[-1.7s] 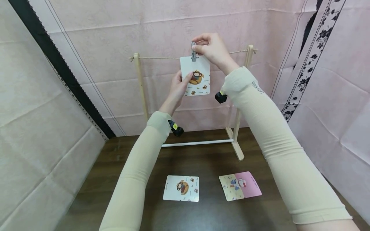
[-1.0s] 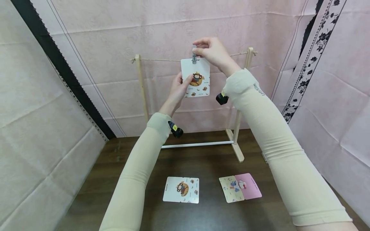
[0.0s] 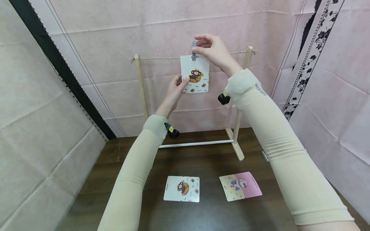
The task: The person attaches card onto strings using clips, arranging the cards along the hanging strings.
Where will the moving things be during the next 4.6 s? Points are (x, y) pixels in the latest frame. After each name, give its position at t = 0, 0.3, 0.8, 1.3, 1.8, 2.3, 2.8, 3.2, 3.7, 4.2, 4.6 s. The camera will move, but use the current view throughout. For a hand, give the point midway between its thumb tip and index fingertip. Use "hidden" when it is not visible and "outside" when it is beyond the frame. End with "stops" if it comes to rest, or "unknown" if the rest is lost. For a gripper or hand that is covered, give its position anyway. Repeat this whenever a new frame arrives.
left hand: (188, 76) (186, 79) (179, 82) (174, 85) (169, 92) (160, 96) (144, 101) (137, 107) (139, 121) (144, 134) (146, 144)
right hand: (193, 43) (196, 43) (204, 43) (209, 47) (220, 59) (234, 67) (257, 76) (269, 88) (270, 103) (270, 114) (269, 122)

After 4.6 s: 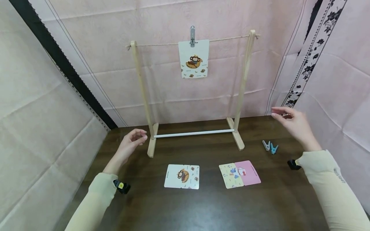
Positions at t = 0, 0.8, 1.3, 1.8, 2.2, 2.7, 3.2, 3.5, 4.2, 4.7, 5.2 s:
left hand: (145, 135) (149, 147) (153, 149) (159, 148) (164, 150) (167, 153) (172, 156) (173, 158) (176, 164) (180, 168) (182, 170)
right hand: (271, 112) (269, 125) (271, 128) (274, 129) (274, 130) (273, 131) (274, 134) (275, 135) (273, 136) stops

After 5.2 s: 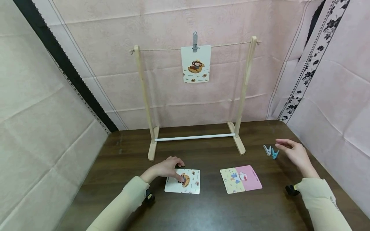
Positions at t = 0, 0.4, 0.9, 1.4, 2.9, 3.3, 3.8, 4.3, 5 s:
white monkey card: (183, 181) (183, 181) (183, 181) (182, 181) (180, 175) stops
gray clothespin: (268, 151) (268, 151) (268, 151) (268, 151) (267, 151) (265, 150) (263, 150) (262, 150) (257, 149)
left hand: (183, 174) (182, 175) (182, 175) (182, 174) (179, 169) stops
right hand: (275, 142) (274, 143) (272, 144) (271, 144) (266, 149) (264, 150) (261, 150) (261, 150) (257, 147)

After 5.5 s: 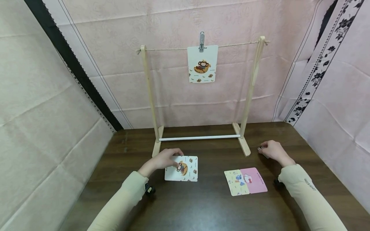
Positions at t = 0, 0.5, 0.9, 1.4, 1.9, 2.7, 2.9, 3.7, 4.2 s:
white monkey card: (182, 168) (180, 163) (182, 155) (183, 148) (180, 137) (176, 124) (175, 120) (172, 104) (175, 98)
left hand: (180, 161) (177, 154) (176, 147) (175, 140) (171, 132) (166, 119) (164, 115) (159, 101) (160, 96)

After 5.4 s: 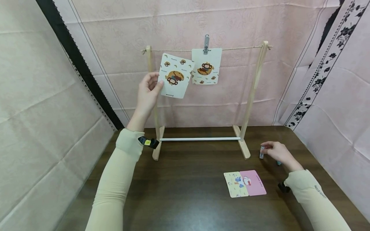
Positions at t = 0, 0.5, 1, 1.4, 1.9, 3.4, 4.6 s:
white monkey card: (176, 76) (171, 74) stops
gray clothespin: (262, 153) (261, 153) (262, 153) (262, 154) (262, 153) (276, 137) (292, 106)
right hand: (259, 147) (259, 147) (259, 148) (260, 149) (260, 149) (272, 132) (289, 101)

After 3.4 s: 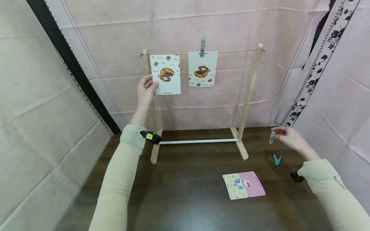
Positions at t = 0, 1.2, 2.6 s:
gray clothespin: (272, 137) (288, 106) hidden
right hand: (269, 133) (284, 102) unknown

